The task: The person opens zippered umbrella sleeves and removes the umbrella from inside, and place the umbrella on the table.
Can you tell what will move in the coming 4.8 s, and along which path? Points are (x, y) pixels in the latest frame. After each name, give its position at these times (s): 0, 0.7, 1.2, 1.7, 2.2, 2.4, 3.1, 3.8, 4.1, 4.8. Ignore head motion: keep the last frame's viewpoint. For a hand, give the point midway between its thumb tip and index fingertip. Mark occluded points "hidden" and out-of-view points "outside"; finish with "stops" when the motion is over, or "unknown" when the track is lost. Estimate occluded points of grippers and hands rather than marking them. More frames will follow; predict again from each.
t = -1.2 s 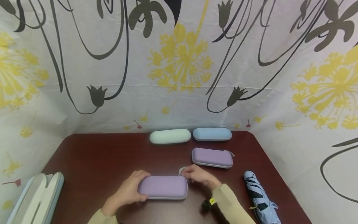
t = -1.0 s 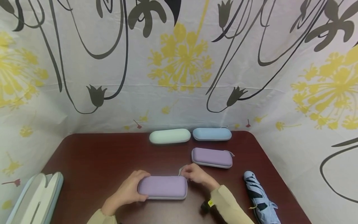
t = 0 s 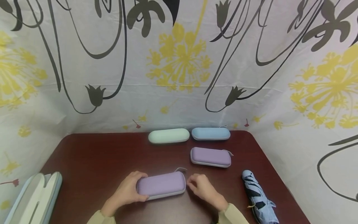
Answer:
purple zippered umbrella case: (161, 185) (161, 186) (163, 185) (164, 187) (165, 189) (163, 190) (161, 192) (161, 194) (162, 194) (162, 191)
left hand: (151, 188) (151, 191) (154, 194) (158, 196) (163, 197) (162, 194) (169, 174) (164, 175) (161, 176) (156, 180)
right hand: (191, 184) (189, 191) (182, 193) (179, 195) (176, 198) (177, 198) (176, 198) (178, 198) (179, 199) (188, 200)

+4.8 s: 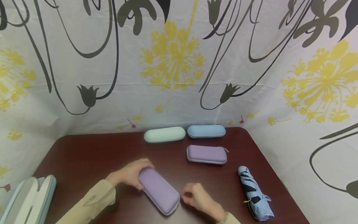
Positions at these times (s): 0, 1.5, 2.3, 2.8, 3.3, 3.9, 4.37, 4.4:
purple zippered umbrella case: (159, 190) (159, 186) (160, 185) (160, 186) (160, 186) (161, 189) (165, 186) (165, 186)
left hand: (152, 179) (148, 185) (149, 187) (148, 188) (148, 188) (149, 184) (154, 170) (154, 170)
right hand: (185, 198) (187, 199) (172, 201) (161, 203) (160, 200) (180, 183) (180, 195) (179, 196)

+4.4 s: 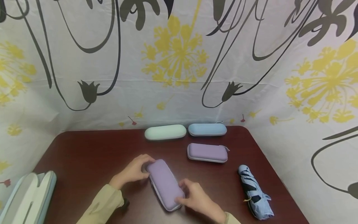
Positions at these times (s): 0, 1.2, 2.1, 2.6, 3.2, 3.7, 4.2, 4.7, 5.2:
purple zippered umbrella case: (166, 184) (165, 184) (159, 184) (156, 184) (155, 184) (154, 183) (134, 180) (106, 176) (90, 175)
folded purple umbrella: hidden hidden (165, 186) (164, 186) (166, 184) (169, 180) (199, 186) (229, 189) (241, 190)
left hand: (155, 167) (168, 174) (154, 182) (151, 181) (152, 183) (149, 181) (125, 179) (96, 174) (85, 172)
right hand: (180, 194) (177, 181) (175, 176) (167, 174) (166, 172) (174, 168) (203, 174) (233, 178) (244, 179)

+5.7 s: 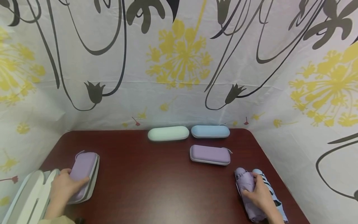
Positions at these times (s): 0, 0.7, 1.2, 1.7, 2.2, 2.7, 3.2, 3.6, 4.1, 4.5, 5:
mint green zippered umbrella case: (168, 134) (168, 134) (168, 134) (168, 134) (168, 134) (168, 133) (167, 135) (161, 138) (157, 144) (156, 154) (158, 170)
left hand: (81, 175) (80, 173) (109, 157) (140, 144) (148, 135) (151, 133) (153, 134) (146, 137) (140, 143) (138, 153) (139, 168)
right hand: (253, 183) (253, 181) (224, 162) (198, 145) (192, 134) (189, 131) (187, 133) (183, 136) (179, 143) (179, 154) (184, 171)

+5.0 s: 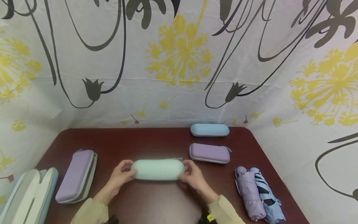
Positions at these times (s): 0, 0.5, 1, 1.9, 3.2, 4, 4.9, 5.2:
mint green zippered umbrella case: (158, 169) (161, 179) (161, 180) (161, 182) (163, 184) (162, 180) stops
left hand: (138, 167) (141, 178) (141, 180) (146, 181) (150, 181) (149, 181) (145, 185) (146, 188)
right hand: (184, 170) (188, 180) (189, 182) (185, 173) (189, 175) (194, 179) (193, 179) (191, 179)

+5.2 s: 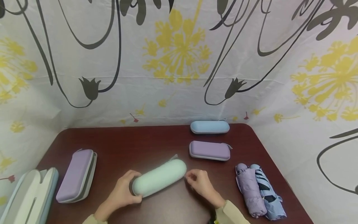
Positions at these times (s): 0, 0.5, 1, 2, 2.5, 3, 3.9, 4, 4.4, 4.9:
mint green zippered umbrella case: (159, 178) (160, 179) (161, 180) (162, 182) (162, 183) (163, 186) (167, 182) (167, 182) stops
left hand: (145, 186) (149, 191) (156, 196) (159, 161) (168, 164) (163, 165) (159, 168) (159, 169) stops
right hand: (190, 177) (183, 178) (179, 181) (179, 183) (179, 183) (179, 182) (192, 188) (193, 188) (196, 187) (198, 186)

